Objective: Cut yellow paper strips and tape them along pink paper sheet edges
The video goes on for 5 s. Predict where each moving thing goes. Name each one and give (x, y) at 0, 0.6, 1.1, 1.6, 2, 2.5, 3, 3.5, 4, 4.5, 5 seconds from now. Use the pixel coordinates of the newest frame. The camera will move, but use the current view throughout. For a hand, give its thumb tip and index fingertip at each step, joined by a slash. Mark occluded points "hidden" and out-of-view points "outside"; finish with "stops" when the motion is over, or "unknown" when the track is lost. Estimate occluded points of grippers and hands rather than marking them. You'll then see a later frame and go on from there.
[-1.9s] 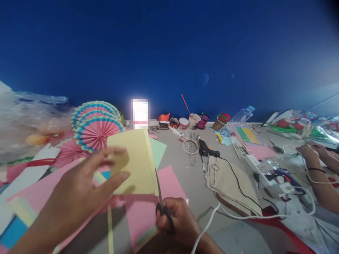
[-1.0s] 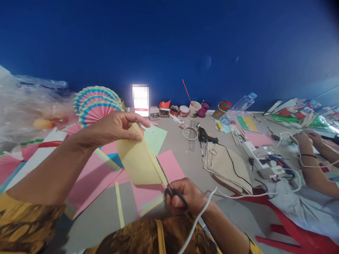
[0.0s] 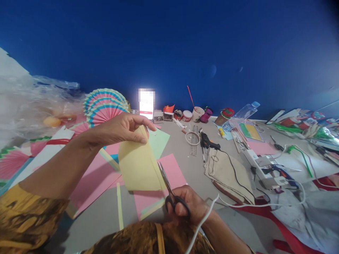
yellow paper sheet: (139, 164) (139, 165) (138, 159) (135, 158) (140, 163) (142, 166) (140, 166) (139, 167) (135, 172) stops
black-handled scissors: (171, 194) (170, 194) (179, 192) (176, 193) (172, 188) (172, 190) (171, 192) (170, 192) (171, 189) (170, 193) (170, 193)
left hand: (148, 140)/(154, 130) (150, 139)/(155, 131) (145, 133)/(150, 125) (142, 130)/(147, 119) (150, 139)/(153, 130) (150, 142)/(154, 132) (151, 141)/(154, 133) (152, 141)/(156, 134) (155, 142)/(156, 134) (157, 142)/(154, 137) (156, 142)/(155, 138)
right hand: (177, 211)/(172, 216) (177, 210)/(169, 214) (189, 209)/(178, 216) (190, 203)/(174, 216) (185, 196)/(171, 210) (182, 196)/(171, 211) (181, 200)/(172, 217) (179, 201)/(170, 219) (180, 199)/(170, 216) (180, 201)/(172, 218) (178, 202)/(168, 217)

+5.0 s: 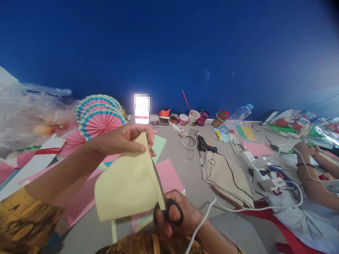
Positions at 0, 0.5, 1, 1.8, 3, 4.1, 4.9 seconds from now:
yellow paper sheet: (127, 183) (128, 184) (133, 179) (140, 175) (140, 182) (140, 188) (142, 188)
black-handled scissors: (166, 203) (167, 202) (169, 197) (171, 194) (170, 194) stops
narrow yellow paper strip: hidden hidden hidden hidden (160, 184) (157, 192) (156, 192)
left hand: (150, 149)/(149, 145) (151, 147)/(150, 143) (153, 145)/(152, 140) (158, 149)/(157, 142) (162, 156)/(163, 143) (162, 164)/(166, 149) (162, 167)/(168, 153)
right hand: (174, 213)/(165, 229) (175, 213)/(167, 231) (180, 204)/(162, 218) (176, 210)/(163, 217) (175, 207)/(168, 225) (172, 208)/(167, 226) (170, 209)/(166, 225)

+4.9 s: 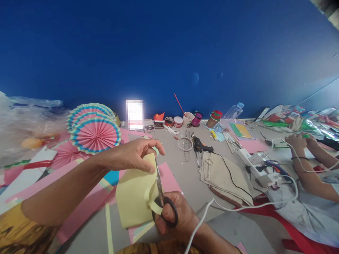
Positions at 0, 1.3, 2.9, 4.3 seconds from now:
yellow paper sheet: (136, 195) (163, 148) (158, 165) (166, 147)
black-handled scissors: (162, 198) (189, 164) (195, 165) (195, 165)
narrow yellow paper strip: (150, 198) (173, 136) (140, 221) (147, 224)
left hand: (155, 172)/(162, 157) (165, 131)/(160, 129) (141, 210)/(141, 221) (147, 208)/(145, 216)
right hand: (163, 215)/(162, 232) (189, 168)/(192, 166) (168, 162)/(170, 159) (164, 162)/(163, 160)

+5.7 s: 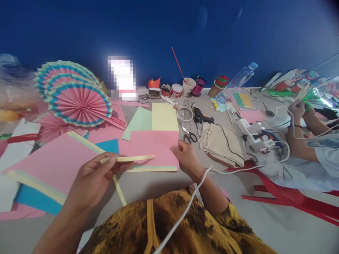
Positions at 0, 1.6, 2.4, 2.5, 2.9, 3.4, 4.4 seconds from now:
narrow yellow paper strip: (129, 159) (147, 156) (145, 168) (151, 172) stops
white tape roll: (185, 114) (185, 114) (186, 106) (183, 100) (153, 124) (152, 125) (157, 138)
left hand: (121, 156)/(122, 159) (143, 149)/(141, 156) (125, 150)/(121, 153) (129, 145)/(126, 148) (146, 131)/(138, 115) (153, 132)/(151, 132) (153, 141)/(152, 152)
right hand: (172, 147)/(176, 152) (186, 125)/(185, 123) (184, 111)/(182, 113) (181, 109)/(179, 112) (161, 131)/(161, 134) (152, 143)/(149, 142) (162, 130)/(158, 133)

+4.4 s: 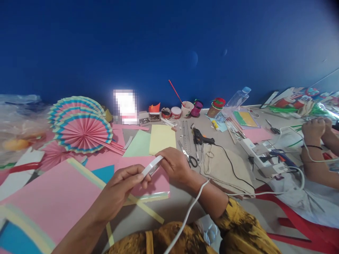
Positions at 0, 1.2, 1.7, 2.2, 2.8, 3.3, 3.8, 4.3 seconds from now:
white tape roll: (152, 167) (151, 176) (151, 175) (156, 166) (156, 184) (148, 185) (152, 180) (176, 152)
length of white tape: hidden hidden hidden hidden hidden hidden (135, 181) (144, 162)
left hand: (147, 172)/(146, 184) (147, 180)/(146, 187) (142, 180)/(146, 184) (137, 178)/(144, 169) (139, 177)/(142, 182) (137, 168)/(135, 174) (126, 173)/(121, 174) (120, 161)/(119, 162)
right hand: (159, 158)/(155, 160) (153, 171)/(147, 173) (154, 169)/(154, 174) (161, 160)/(160, 169) (154, 171)/(163, 177) (156, 162)/(158, 154) (146, 192)/(156, 193) (170, 159)/(175, 165)

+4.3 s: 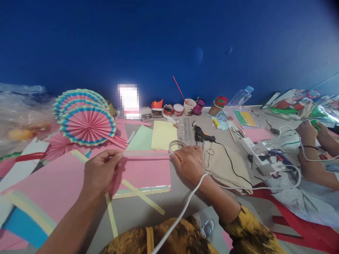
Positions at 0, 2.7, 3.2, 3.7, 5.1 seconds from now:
white tape roll: (177, 147) (185, 133) stops
right hand: (172, 154)/(176, 160) (162, 151)/(149, 136) (166, 160)/(164, 161) (158, 156)/(147, 154) (168, 159)/(168, 160)

